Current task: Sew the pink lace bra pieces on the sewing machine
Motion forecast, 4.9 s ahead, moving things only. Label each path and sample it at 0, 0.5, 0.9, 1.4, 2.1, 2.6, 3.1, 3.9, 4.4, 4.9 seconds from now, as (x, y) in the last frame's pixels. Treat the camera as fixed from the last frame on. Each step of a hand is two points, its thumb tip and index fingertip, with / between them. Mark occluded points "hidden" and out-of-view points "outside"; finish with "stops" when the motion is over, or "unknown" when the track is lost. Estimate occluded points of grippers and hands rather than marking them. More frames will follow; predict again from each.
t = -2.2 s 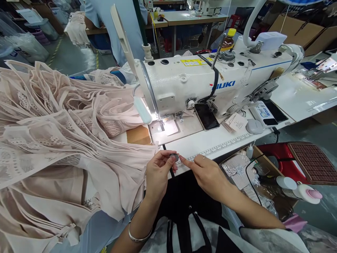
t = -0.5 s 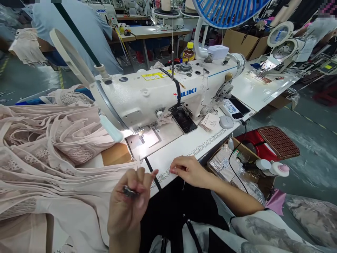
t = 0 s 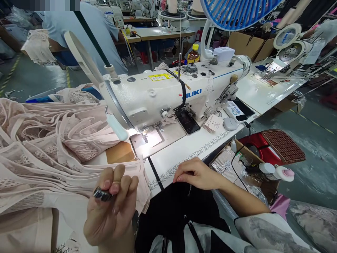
metal bobbin case: (103, 195) (82, 212) (127, 188) (149, 182) (153, 183) (154, 182) (152, 183) (156, 183) (158, 183) (159, 185)
black smartphone: (187, 119) (187, 119) (187, 119) (186, 119) (184, 131) (190, 132) (191, 134) (191, 134) (187, 129) (186, 117)
left hand: (107, 194)/(106, 191) (87, 204)/(93, 205) (136, 185)/(128, 183) (152, 180)/(154, 180) (153, 179)/(158, 181) (155, 180)/(159, 180) (153, 181)/(156, 182) (157, 181)/(161, 182) stops
right hand: (176, 178)/(175, 185) (186, 178)/(186, 186) (189, 151)/(185, 146) (182, 132)/(189, 125) (186, 139)/(192, 135) (187, 135)/(192, 129) (185, 113)/(183, 116) (178, 158)/(181, 154) (186, 137)/(194, 123) (179, 128)/(187, 122)

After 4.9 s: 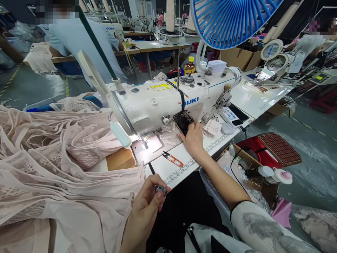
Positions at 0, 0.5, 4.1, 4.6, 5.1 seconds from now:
metal bobbin case: (161, 190) (146, 172) hidden hidden hidden
orange thread snips: (173, 160) (170, 159) (196, 139) stops
left hand: (161, 187)/(164, 188) (151, 172)/(148, 171) (140, 163)/(141, 168) unknown
right hand: (179, 133)/(186, 128) (169, 156)/(170, 163) (160, 144)/(151, 145) (160, 145)/(151, 141) (160, 146)/(152, 141)

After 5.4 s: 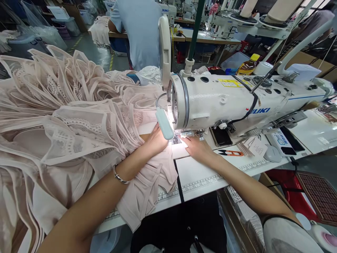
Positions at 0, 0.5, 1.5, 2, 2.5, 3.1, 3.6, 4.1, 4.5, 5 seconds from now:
left hand: (168, 133)/(171, 137) (167, 139)/(170, 136) (166, 137)/(168, 139) (166, 136)/(168, 139) (167, 136)/(168, 139) (166, 136)/(168, 139) (171, 137)/(172, 135) (177, 142)/(176, 140) (174, 139)/(170, 138) (173, 144)/(177, 143)
right hand: (187, 145)/(178, 137) (181, 140)/(180, 136) (180, 138)/(178, 138) (177, 137)/(177, 140) (180, 137)/(181, 137) (177, 134)/(176, 134) (184, 139)/(182, 138) (182, 137)/(181, 137) stops

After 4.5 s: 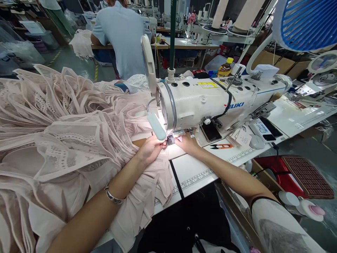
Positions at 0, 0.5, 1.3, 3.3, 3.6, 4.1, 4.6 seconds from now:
left hand: (168, 140)/(164, 140) (168, 145)/(172, 144) (170, 147)/(173, 143) (170, 147)/(168, 152) (163, 137)/(161, 140) (171, 149)/(174, 151) (170, 146)/(173, 149)

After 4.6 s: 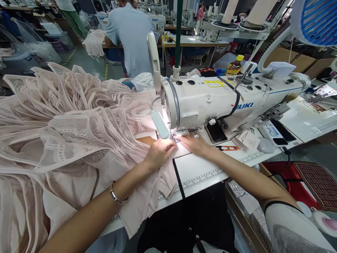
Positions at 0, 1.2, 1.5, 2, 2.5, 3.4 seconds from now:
left hand: (173, 145)/(176, 148) (170, 137)/(164, 136) (164, 132)/(161, 134) (162, 137)/(164, 136) (166, 132)/(166, 135) (164, 134)/(163, 137)

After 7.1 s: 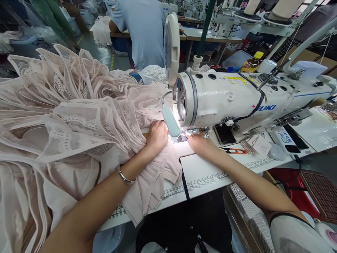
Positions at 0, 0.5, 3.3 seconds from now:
left hand: (164, 131)/(166, 133) (165, 131)/(168, 131) (167, 122)/(167, 122)

